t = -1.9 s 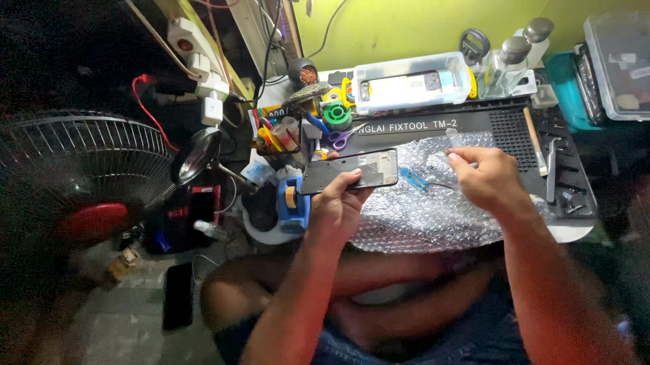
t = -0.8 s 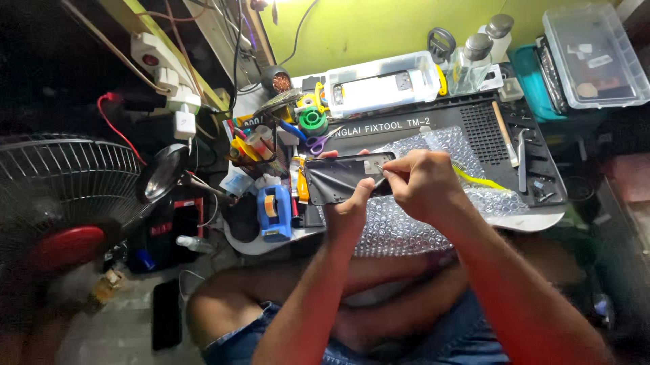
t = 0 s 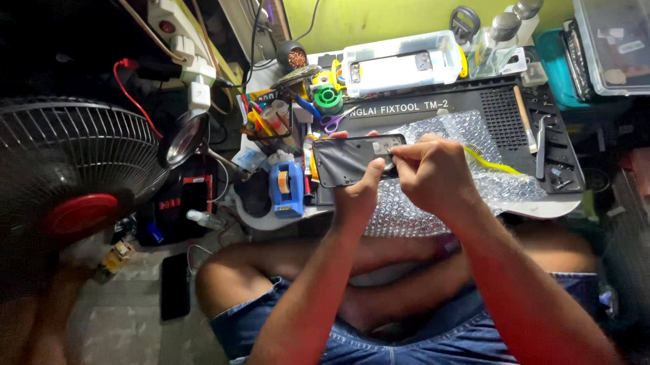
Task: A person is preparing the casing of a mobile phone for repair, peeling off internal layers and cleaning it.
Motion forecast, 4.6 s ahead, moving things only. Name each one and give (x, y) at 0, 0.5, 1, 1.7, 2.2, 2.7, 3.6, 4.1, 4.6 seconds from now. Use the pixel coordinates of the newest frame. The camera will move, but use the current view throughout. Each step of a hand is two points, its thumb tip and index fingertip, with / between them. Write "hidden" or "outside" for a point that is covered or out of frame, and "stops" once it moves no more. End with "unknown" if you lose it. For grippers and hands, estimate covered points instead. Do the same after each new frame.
thin metal scraping tool: (393, 155) (417, 140) (430, 148) (424, 158) (424, 142) (414, 145) (403, 162) stops
left hand: (388, 153)/(353, 134) (385, 147)/(352, 132) (392, 154)/(362, 130) (383, 158)/(360, 139) (375, 160)/(348, 129) (378, 158)/(349, 134) (376, 163)/(358, 138) (380, 165)/(363, 139) (387, 164)/(368, 136)
right hand: (395, 159)/(389, 154) (415, 149)/(412, 137) (408, 155)/(409, 153) (401, 161)/(410, 157) (401, 154)/(406, 148) (406, 150)/(403, 137) (401, 163)/(397, 158) (405, 161)/(397, 158) (404, 158)/(396, 157)

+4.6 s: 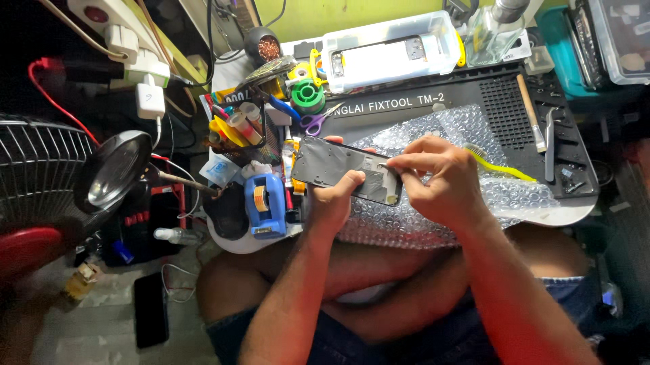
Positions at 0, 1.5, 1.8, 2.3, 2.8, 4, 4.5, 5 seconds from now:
thin metal scraping tool: (396, 168) (396, 174) (397, 173) (398, 168) (398, 170) (399, 173) (398, 177) (439, 148)
left hand: (381, 173)/(358, 140) (382, 171)/(359, 138) (381, 171)/(359, 138) (378, 170)/(357, 140) (376, 172)/(353, 140) (376, 172)/(356, 144) (369, 168)/(352, 151) (364, 172)/(369, 168)
right hand: (401, 166)/(392, 165) (398, 168)/(389, 168) (397, 171)/(386, 171) (403, 169)/(391, 168) (404, 167)/(394, 166) (403, 171)/(394, 172) (402, 172)/(389, 174) (432, 149)/(427, 137)

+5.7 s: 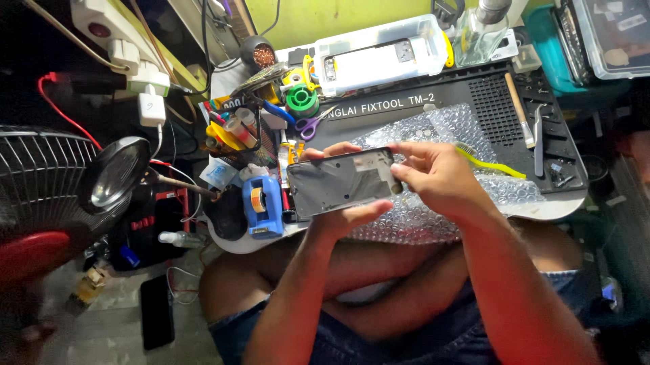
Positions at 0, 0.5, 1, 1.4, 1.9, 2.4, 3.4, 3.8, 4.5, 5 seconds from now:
black phone casing frame: (343, 182) (359, 200) (355, 191) (354, 192) (354, 194) (348, 193) stops
thin metal scraping tool: (404, 136) (387, 129) (366, 146) (358, 149) (355, 144) (357, 150) (357, 150) (359, 150) (357, 160) (383, 146)
left hand: (389, 204)/(328, 157) (350, 164)/(362, 137) (334, 161)/(349, 129) (334, 162)/(352, 132) (336, 162)/(353, 135) (336, 162)/(358, 133) (340, 167)/(362, 136) (331, 161)/(357, 134) (318, 154)/(354, 135) (324, 151)/(353, 134)
right hand: (393, 168)/(386, 146) (376, 150)/(363, 145) (361, 149)/(359, 137) (357, 148)/(355, 153) (356, 143)/(351, 150) (357, 149)/(352, 154) (359, 146)/(351, 152) (364, 151)/(355, 154) (358, 157)/(349, 155) (365, 151)/(367, 130)

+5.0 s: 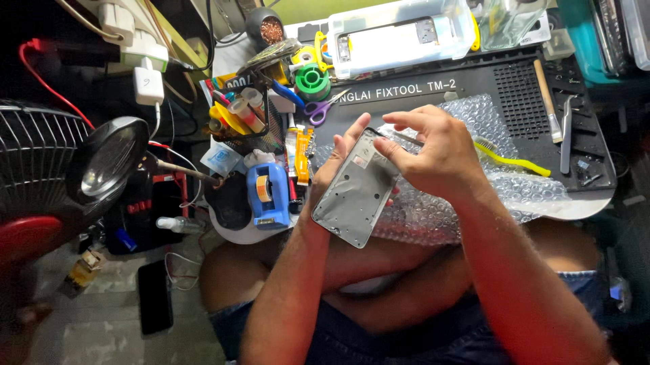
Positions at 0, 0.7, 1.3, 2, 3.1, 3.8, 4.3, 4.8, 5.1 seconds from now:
black phone casing frame: (356, 188) (392, 167) (373, 155) (334, 135) (399, 198) (399, 202) stops
thin metal scraping tool: (402, 137) (440, 119) (471, 105) (454, 94) (387, 188) (386, 189) stops
bubble wrap sheet: (442, 188) (442, 188) (442, 188) (429, 166) (430, 143) stops
left hand: (336, 140)/(367, 122) (324, 143)/(397, 138) (346, 145)/(387, 126) (297, 137)/(347, 100) (378, 166)/(398, 142) (380, 168)/(419, 173) (380, 169)/(418, 180) stops
right hand: (382, 141)/(385, 118) (414, 114)/(410, 118) (463, 114)/(465, 96) (450, 110)/(450, 90) (393, 191)/(390, 189) (390, 191)/(383, 190) stops

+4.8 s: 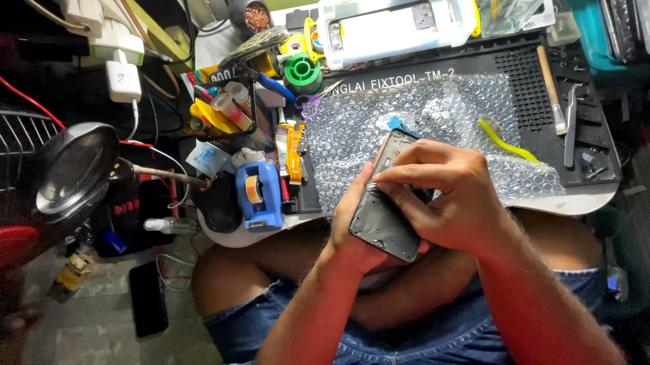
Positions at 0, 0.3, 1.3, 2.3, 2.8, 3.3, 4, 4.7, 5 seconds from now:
black phone casing frame: (390, 198) (390, 198) (390, 198) (386, 183) (379, 142) (380, 142) (384, 136) stops
thin metal scraping tool: (375, 184) (375, 183) (374, 184) (371, 170) (365, 125) (366, 128) (358, 147) (353, 162) (353, 162)
left hand: (374, 162)/(414, 168) (373, 162)/(417, 171) (374, 162)/(418, 172) (370, 148)/(412, 154) (365, 106)/(401, 121) (361, 111)/(395, 114) (364, 106)/(391, 118) (360, 111)/(384, 131) (362, 117)/(384, 139)
right hand: (384, 182)/(374, 183) (383, 181)/(373, 183) (381, 180)/(373, 185) (382, 166)/(373, 167) (376, 126)/(364, 123) (375, 127)/(365, 127) (365, 143)/(360, 147) (359, 160)/(353, 166) (359, 161)/(350, 166)

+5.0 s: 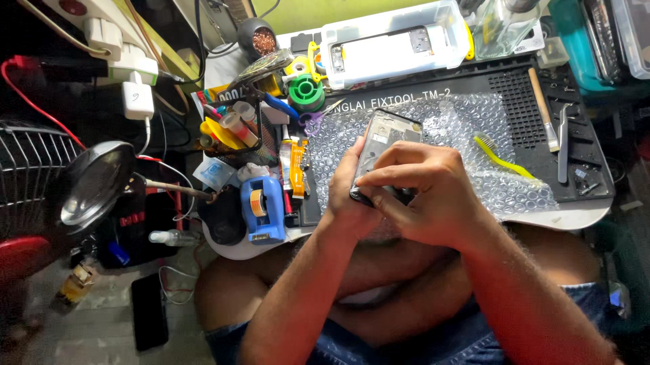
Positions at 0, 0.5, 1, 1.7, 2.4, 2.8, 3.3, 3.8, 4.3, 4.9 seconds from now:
black phone casing frame: (386, 157) (388, 158) (387, 158) (387, 160) (387, 164) (372, 160) (363, 156) stops
thin metal scraping tool: (361, 187) (363, 185) (363, 190) (361, 188) (375, 173) (387, 207) (372, 213) (371, 214) (370, 215) (365, 210)
left hand: (367, 141)/(388, 162) (371, 130)/(393, 133) (372, 136)/(394, 143) (377, 142)/(395, 147) (371, 141)/(386, 128) (335, 146)/(382, 131) (327, 147)/(386, 133) (323, 148)/(377, 132) stops
right hand: (366, 186)/(358, 191) (371, 182)/(363, 189) (372, 192)/(364, 194) (370, 187)/(364, 192) (381, 181)/(376, 183) (387, 210)/(392, 216) (376, 219)/(364, 216) (374, 219)/(361, 213) (371, 220)/(360, 214) (364, 215)/(357, 213)

